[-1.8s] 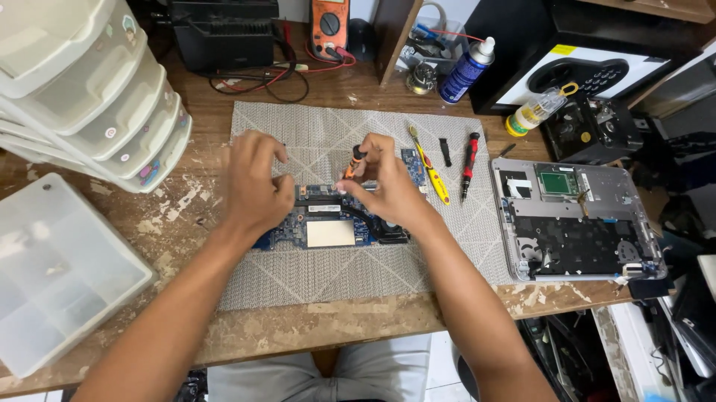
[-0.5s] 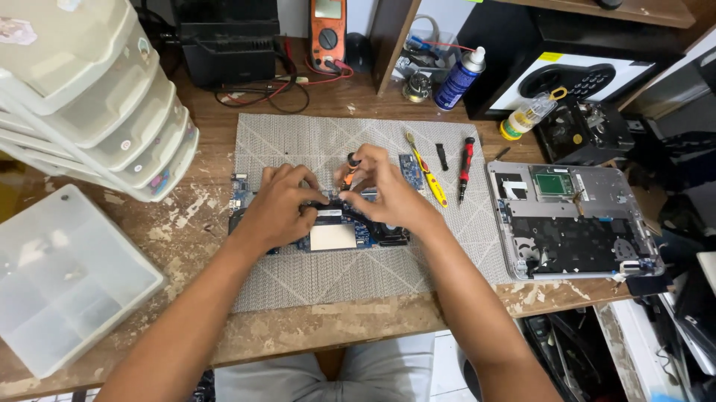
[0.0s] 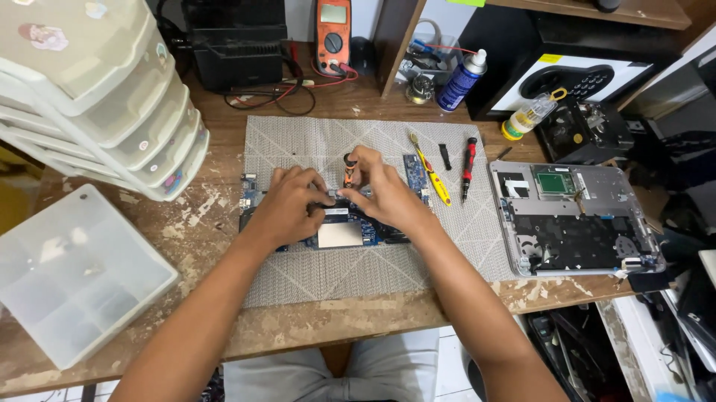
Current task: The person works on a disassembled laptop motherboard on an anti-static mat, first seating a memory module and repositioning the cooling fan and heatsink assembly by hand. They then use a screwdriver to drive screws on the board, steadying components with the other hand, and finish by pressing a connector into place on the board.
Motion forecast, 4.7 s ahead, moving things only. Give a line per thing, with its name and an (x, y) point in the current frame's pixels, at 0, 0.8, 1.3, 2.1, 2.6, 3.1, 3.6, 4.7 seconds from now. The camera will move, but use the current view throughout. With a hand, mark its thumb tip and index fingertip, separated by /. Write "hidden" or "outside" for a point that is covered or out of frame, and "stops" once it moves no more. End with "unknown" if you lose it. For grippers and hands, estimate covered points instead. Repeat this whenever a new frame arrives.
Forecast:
orange and black screwdriver: (349, 173) (353, 176) (370, 166) (379, 159) (384, 155) (380, 156) (381, 157) (367, 156)
left hand: (317, 211)/(328, 209) (333, 207)/(330, 201) (293, 172)/(296, 163) (319, 177)/(321, 179) (336, 185)/(333, 175) (334, 181)/(337, 172) (335, 181)/(338, 173) (321, 179)/(321, 166)
right hand: (344, 193)/(352, 161) (340, 192)/(358, 164) (354, 173)/(384, 141) (359, 167)/(403, 131) (368, 160)/(409, 126) (364, 162)/(404, 127) (364, 161)/(406, 127) (355, 169)/(400, 122)

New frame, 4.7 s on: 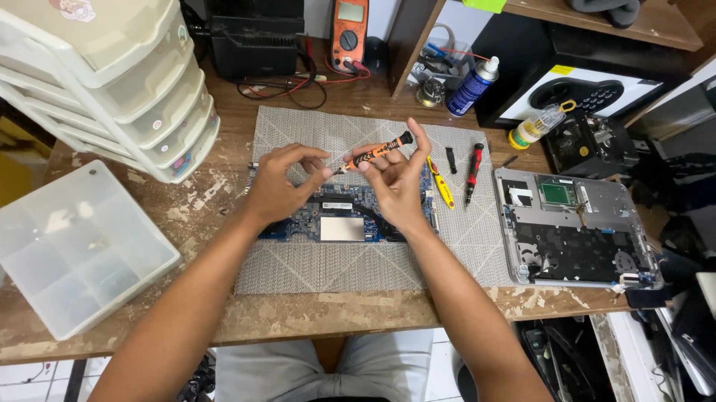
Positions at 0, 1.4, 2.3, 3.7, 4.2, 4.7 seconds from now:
orange and black screwdriver: (376, 152) (330, 175) stops
left hand: (329, 171)/(330, 159) (308, 203)/(311, 189) (307, 202)/(312, 189) (310, 202)/(313, 190) (314, 209)/(313, 189) (315, 210)/(313, 190)
right hand: (363, 164)/(411, 120) (329, 188)/(336, 155) (325, 185)/(336, 154) (328, 186)/(339, 157) (326, 184)/(345, 158) (325, 187)/(344, 162)

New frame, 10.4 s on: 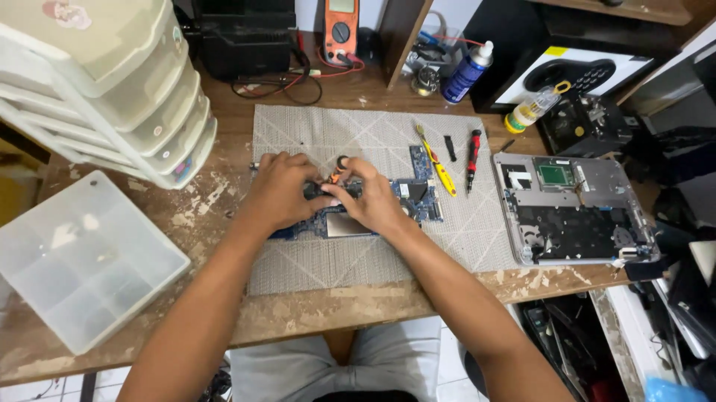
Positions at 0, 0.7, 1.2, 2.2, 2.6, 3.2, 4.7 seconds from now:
orange and black screwdriver: (337, 174) (373, 151) (388, 140) (389, 142) (385, 143) (387, 145) (375, 175)
left hand: (328, 203)/(317, 185) (304, 147)/(305, 148) (331, 160)/(334, 159) (350, 172)/(350, 166) (349, 173)/(350, 167) (356, 179)/(351, 158) (352, 204)/(356, 195)
right hand: (327, 187)/(344, 160) (362, 164)/(395, 123) (371, 155)/(414, 112) (375, 153)/(419, 111) (373, 156)/(416, 111) (377, 159)/(417, 111) (370, 194)/(383, 155)

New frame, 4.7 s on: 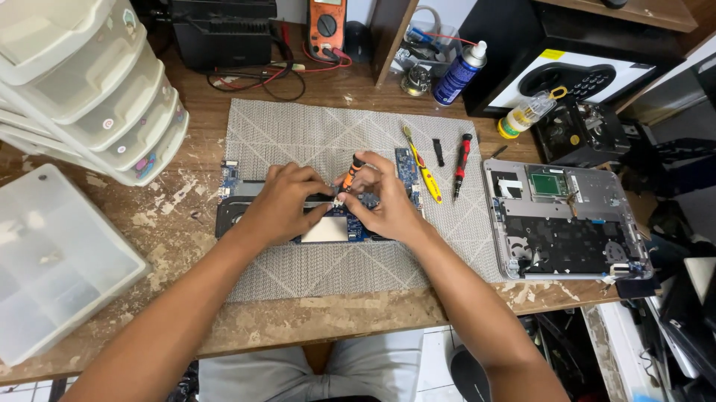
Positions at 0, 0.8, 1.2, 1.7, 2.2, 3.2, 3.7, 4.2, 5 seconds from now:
right hand: (344, 197)/(357, 156) (339, 203)/(345, 170) (339, 203)/(347, 171) (342, 199)/(357, 171) (339, 197)/(363, 169) (342, 200)/(361, 168) (336, 204)/(353, 173) (339, 203)/(356, 169) (333, 206)/(349, 171)

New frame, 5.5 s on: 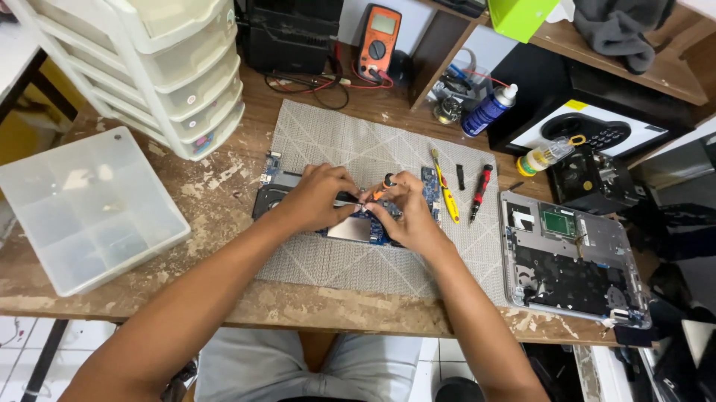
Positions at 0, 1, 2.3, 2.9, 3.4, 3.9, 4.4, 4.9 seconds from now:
orange and black screwdriver: (379, 191) (391, 176) (360, 149) stops
left hand: (351, 208)/(356, 198) (275, 194)/(283, 180) (284, 208)/(282, 203) (285, 202)/(282, 201) (284, 201)/(280, 201) (284, 202)/(284, 201) (284, 201)/(283, 201) (282, 199)/(288, 189)
right hand: (366, 206)/(387, 181) (375, 191)/(413, 158) (345, 163)/(350, 154) (308, 205)/(301, 201) (306, 209)/(298, 203) (307, 206)/(301, 198) (306, 207)/(301, 200) (298, 206)/(297, 200)

